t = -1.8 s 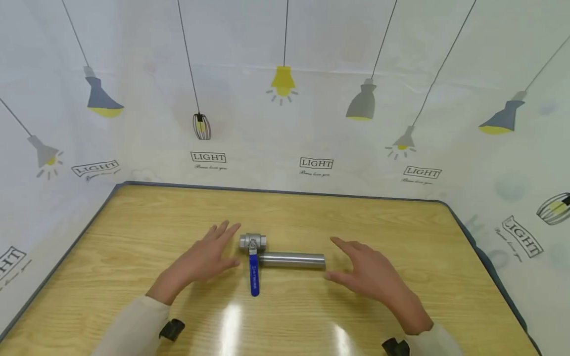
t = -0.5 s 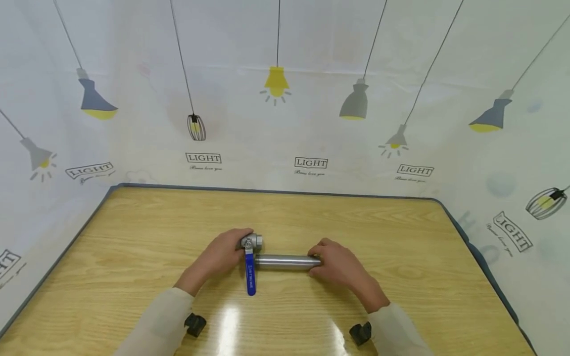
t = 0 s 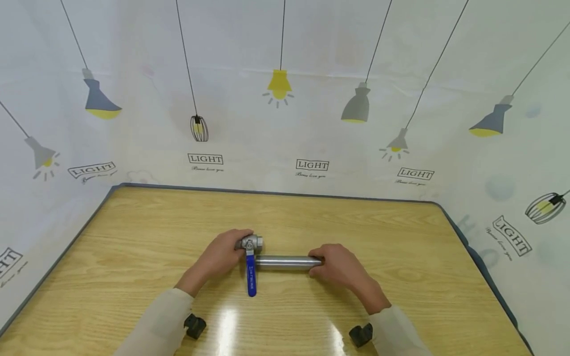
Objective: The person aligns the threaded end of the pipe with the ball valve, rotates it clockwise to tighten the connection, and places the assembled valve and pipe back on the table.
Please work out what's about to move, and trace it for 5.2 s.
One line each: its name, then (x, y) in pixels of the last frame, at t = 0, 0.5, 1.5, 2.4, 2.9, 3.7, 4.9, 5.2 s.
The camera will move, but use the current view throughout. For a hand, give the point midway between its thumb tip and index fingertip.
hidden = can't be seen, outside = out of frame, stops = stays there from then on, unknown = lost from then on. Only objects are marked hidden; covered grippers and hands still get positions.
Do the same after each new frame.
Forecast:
ball valve with blue handle: (250, 248) (250, 248) (251, 248) (252, 237) stops
threaded steel pipe: (289, 263) (288, 260) (295, 248) (304, 230) stops
left hand: (252, 237) (252, 236) (251, 237) (252, 226) stops
right hand: (308, 264) (306, 258) (316, 242) (327, 225) (324, 225) (322, 229) stops

